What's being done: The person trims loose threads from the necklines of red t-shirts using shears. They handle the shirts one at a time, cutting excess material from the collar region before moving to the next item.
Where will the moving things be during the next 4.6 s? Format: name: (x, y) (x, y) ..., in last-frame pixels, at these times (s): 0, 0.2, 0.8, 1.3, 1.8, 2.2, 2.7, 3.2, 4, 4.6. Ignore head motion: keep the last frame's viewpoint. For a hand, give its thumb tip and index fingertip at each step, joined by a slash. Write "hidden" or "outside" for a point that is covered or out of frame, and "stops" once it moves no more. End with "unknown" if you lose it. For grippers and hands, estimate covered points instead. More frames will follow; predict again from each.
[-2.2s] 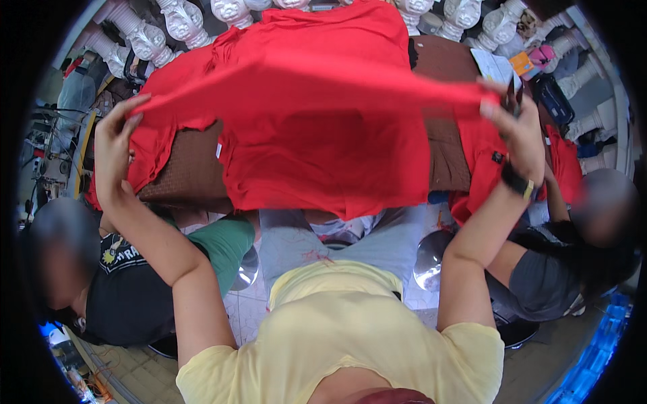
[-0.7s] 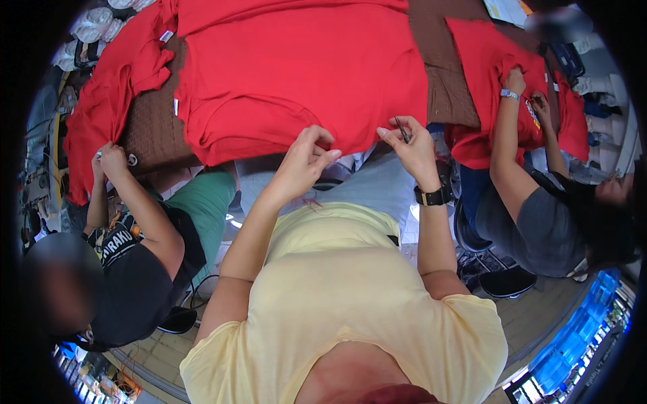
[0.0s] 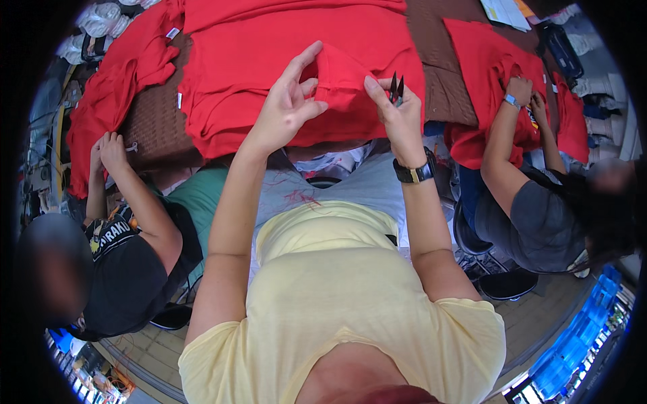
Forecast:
black thread snips: (396, 93) (391, 82) (394, 102) (391, 107) (389, 112) (357, 124) (357, 124) (380, 107) (360, 121) (363, 113)
left hand: (325, 100)/(321, 48) (322, 86)/(315, 57) (344, 92)/(347, 97) (348, 99)/(348, 101) (347, 105)/(349, 106) (345, 108)/(346, 108) (349, 115)/(349, 114) (341, 112)/(332, 97) (333, 106)/(330, 105) (334, 112)/(332, 106)
right hand: (367, 82)/(369, 89) (372, 68)/(373, 83) (375, 89)/(376, 104) (372, 97)/(372, 110) (378, 94)/(378, 101) (362, 112)/(348, 135) (362, 106)/(355, 131) (355, 104)/(364, 109) (352, 119)/(350, 101) (349, 106)/(353, 107)

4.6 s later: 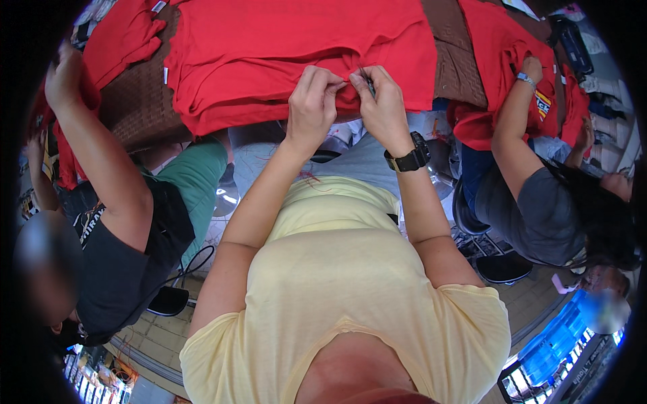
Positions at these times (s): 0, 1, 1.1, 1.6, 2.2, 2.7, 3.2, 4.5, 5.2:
black thread snips: (369, 85) (366, 91) (368, 90) (378, 87) (348, 90) hidden hidden (378, 90) (376, 92)
left hand: (337, 83)/(335, 76) (337, 83)/(334, 78) (338, 83)/(335, 78) (339, 78)/(339, 78) (335, 80)/(335, 79) (335, 85)/(337, 83) (339, 95)/(339, 90) (346, 74)/(343, 59) (335, 67)/(336, 65)
right hand: (354, 77)/(358, 78) (353, 84)/(360, 77) (352, 82)/(359, 79) (354, 80)/(359, 83) (348, 82)/(342, 99) (345, 78)/(341, 101) (344, 82)/(342, 105) (361, 84)/(367, 77) (361, 84)/(366, 75)

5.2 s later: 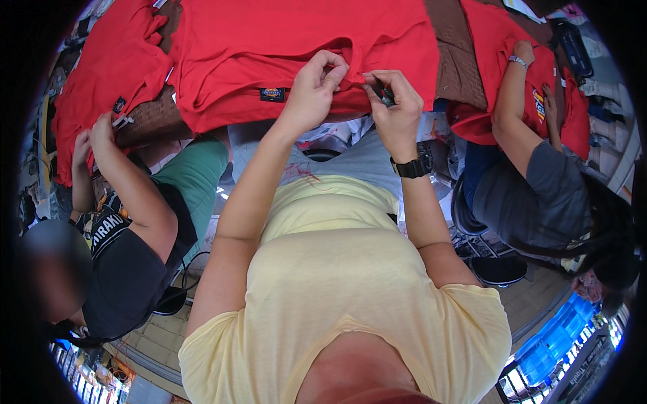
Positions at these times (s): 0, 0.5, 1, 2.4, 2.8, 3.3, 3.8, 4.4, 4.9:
black thread snips: (384, 95) (392, 102) (388, 98) (372, 103) (373, 102) (351, 103) (351, 101) (412, 81) (414, 80)
left hand: (343, 68)/(344, 67) (339, 74)/(338, 74) (352, 94)/(348, 88) (342, 90)/(342, 84) (348, 85)/(344, 81) (338, 80)/(337, 83) (341, 86)/(342, 85) (347, 81)/(341, 64) (325, 75)/(327, 45)
right hand: (369, 87)/(374, 78) (365, 92)/(381, 73) (378, 96)/(382, 83) (378, 86)/(361, 109) (378, 85)/(362, 108) (354, 95)/(344, 117) (352, 86)/(347, 114) (385, 81)/(402, 61) (376, 73)/(391, 53)

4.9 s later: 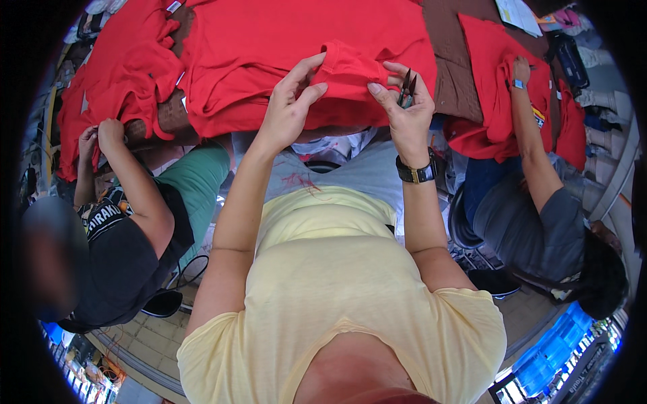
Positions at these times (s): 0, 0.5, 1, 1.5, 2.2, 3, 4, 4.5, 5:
black thread snips: (406, 91) (399, 88) (396, 92) (390, 90) (396, 85) (395, 89) (397, 88) (397, 91) (402, 87)
left hand: (323, 86)/(326, 58) (323, 91)/(328, 64) (345, 82)/(342, 78) (350, 89)/(346, 82) (348, 93)/(347, 85) (349, 94)/(347, 86) (356, 101)/(356, 93) stops
right hand: (370, 84)/(385, 66) (376, 82)/(374, 72) (369, 85)/(374, 71) (366, 78)/(379, 63) (373, 77)/(390, 60) (376, 84)/(396, 66) (373, 87)/(393, 77) (371, 92)/(392, 67) (376, 87)/(394, 75)

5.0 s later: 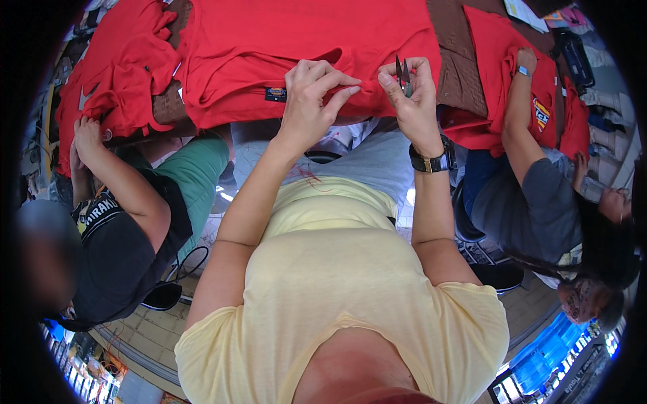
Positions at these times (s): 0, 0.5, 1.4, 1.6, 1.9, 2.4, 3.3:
black thread snips: (404, 79) (425, 85) (447, 86) (424, 94) (389, 95) (406, 77) (428, 76)
left hand: (353, 92)/(354, 82) (334, 87)/(315, 55) (288, 109)/(288, 100) (314, 90)/(312, 71) (303, 79)/(298, 80) (330, 124)/(327, 107) (328, 146)/(328, 148)
right hand: (378, 78)/(396, 66) (394, 72)/(403, 58) (430, 86)/(432, 76) (399, 76)/(404, 72) (364, 96)/(376, 88) (382, 80)/(396, 66) (410, 68)/(413, 67)

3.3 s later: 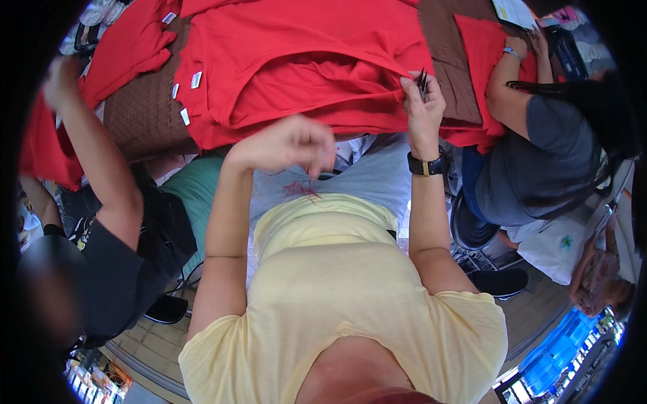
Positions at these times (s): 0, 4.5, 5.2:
red t-shirt: (305, 67) (267, 61) (297, 47)
black thread snips: (423, 86) (626, 249) (357, 70)
left hand: (327, 162)/(327, 165) (119, 106)/(116, 97) (318, 55)/(317, 44)

